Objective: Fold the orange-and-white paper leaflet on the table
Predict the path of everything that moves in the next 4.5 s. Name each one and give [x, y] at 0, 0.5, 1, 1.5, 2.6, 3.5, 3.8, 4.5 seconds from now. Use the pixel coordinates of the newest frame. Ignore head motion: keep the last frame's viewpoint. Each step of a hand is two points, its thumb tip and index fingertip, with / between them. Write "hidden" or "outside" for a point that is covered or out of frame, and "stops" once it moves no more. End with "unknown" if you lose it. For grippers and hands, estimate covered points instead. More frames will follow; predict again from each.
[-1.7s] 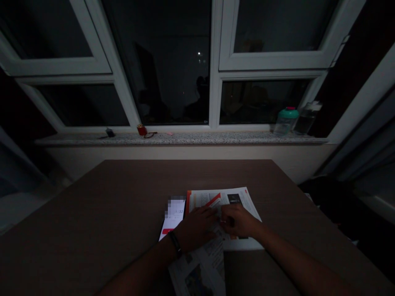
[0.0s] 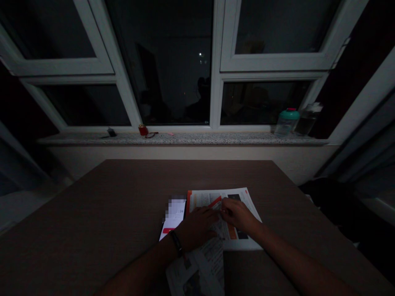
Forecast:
orange-and-white paper leaflet: [200, 257] [199, 256] [198, 257] [196, 257] [193, 255] [196, 245] [198, 244] [195, 245]
left hand: [217, 236]/[223, 220] [216, 237]/[224, 218] [217, 237]/[222, 219] [216, 236]/[225, 222] [214, 236]/[223, 213] [218, 224]/[222, 207] [219, 223]/[223, 206] [218, 227]/[223, 209]
right hand: [225, 212]/[226, 215] [226, 214]/[228, 216] [226, 206]/[227, 209] [225, 217]/[226, 219] [221, 214]/[225, 214] [224, 206]/[227, 205] [223, 203]/[226, 202] [226, 199]/[227, 200]

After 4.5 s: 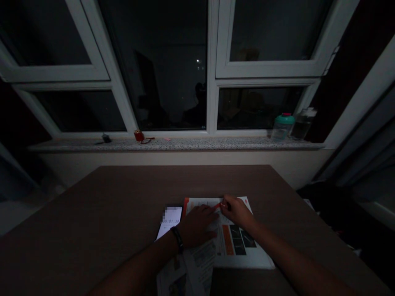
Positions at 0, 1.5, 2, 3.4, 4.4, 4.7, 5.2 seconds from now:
orange-and-white paper leaflet: [191, 259] [185, 262] [184, 263] [186, 261] [200, 255] [219, 245] [215, 238]
left hand: [216, 238]/[221, 218] [214, 246]/[220, 225] [215, 249]/[221, 228] [215, 247]/[222, 225] [215, 239]/[218, 216] [208, 225]/[207, 208] [213, 237]/[217, 218]
right hand: [224, 206]/[225, 208] [223, 217]/[224, 219] [226, 210]/[226, 213] [226, 206]/[229, 210] [227, 209]/[228, 211] [227, 215]/[228, 215] [228, 214]/[228, 214]

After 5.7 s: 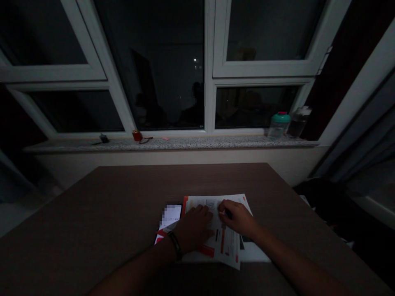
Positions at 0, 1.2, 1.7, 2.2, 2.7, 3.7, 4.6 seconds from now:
orange-and-white paper leaflet: [207, 232] [198, 231] [200, 228] [211, 231] [211, 231] [215, 224] [213, 222]
small pink tool: [222, 213] [226, 204] [226, 206] [222, 205] [225, 202] [224, 210] [217, 215]
left hand: [212, 234]/[214, 221] [212, 238]/[215, 219] [212, 234]/[215, 215] [213, 245]/[222, 222] [213, 244]/[224, 216] [205, 224]/[217, 216] [210, 231]/[215, 212]
right hand: [224, 215]/[222, 214] [226, 204]/[227, 205] [225, 207]/[226, 207] [220, 208]/[223, 206] [222, 203]/[224, 203] [225, 212]/[223, 211] [224, 227]/[217, 213]

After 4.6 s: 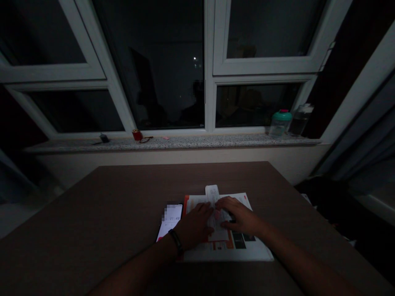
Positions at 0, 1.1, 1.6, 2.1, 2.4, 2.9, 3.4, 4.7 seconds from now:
small pink tool: [218, 215] [215, 215] [214, 215] [214, 214] [213, 215] [214, 216] [225, 212] [229, 220]
left hand: [211, 230]/[216, 211] [211, 234]/[214, 212] [210, 237]/[215, 213] stops
right hand: [225, 226]/[218, 212] [224, 231]/[214, 210] [223, 234]/[213, 209] [223, 235]/[213, 210] [223, 236]/[213, 210] [227, 241]/[214, 212] [222, 215]/[220, 214] [228, 236]/[225, 222]

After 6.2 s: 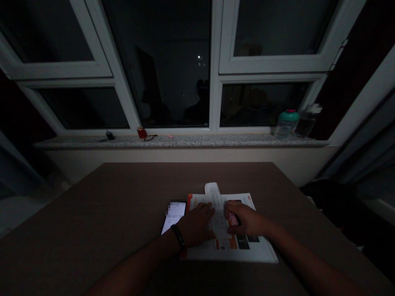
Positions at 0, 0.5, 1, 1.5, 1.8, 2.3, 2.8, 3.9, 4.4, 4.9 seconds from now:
small pink tool: [233, 219] [232, 212] [232, 210] [232, 209] [233, 213] [233, 212] [233, 218] [233, 214] [233, 211] [231, 217]
left hand: [215, 239]/[217, 212] [215, 238]/[217, 212] [214, 238]/[217, 213] [214, 239]/[217, 212] [214, 238]/[217, 212] [214, 240]/[217, 212] [211, 238]/[217, 216] [210, 242]/[217, 218] stops
right hand: [231, 232]/[229, 220] [228, 218]/[229, 215] [229, 214]/[229, 214] [228, 210]/[230, 211] [228, 222]/[229, 214] [230, 217]/[230, 214] [230, 226]/[230, 222] [227, 218]/[231, 218] [228, 214]/[231, 214] [228, 224]/[230, 219]

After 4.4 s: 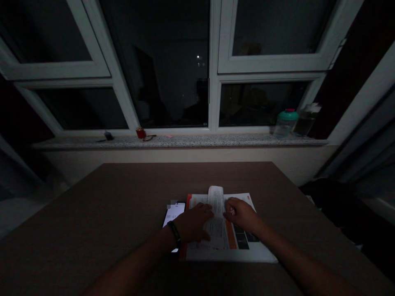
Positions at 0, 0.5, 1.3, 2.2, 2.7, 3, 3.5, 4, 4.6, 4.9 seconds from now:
orange-and-white paper leaflet: [215, 224] [214, 223] [214, 223] [212, 222] [212, 223] [211, 224] [211, 224] [209, 224] stops
small pink tool: [232, 211] [231, 217] [231, 208] [230, 207] [232, 209] [231, 211] [233, 207] [234, 210] [236, 203] [234, 208]
left hand: [207, 243]/[216, 219] [208, 244]/[216, 219] [215, 240]/[220, 217] [213, 239]/[216, 226] [212, 238]/[216, 227] unknown
right hand: [227, 214]/[230, 214] [227, 224]/[229, 219] [228, 209]/[230, 210] [228, 209]/[231, 211] [229, 209]/[232, 211] [228, 213]/[231, 214] [229, 207]/[232, 210] [229, 211]/[232, 213] [233, 202]/[236, 205] [230, 207]/[233, 209]

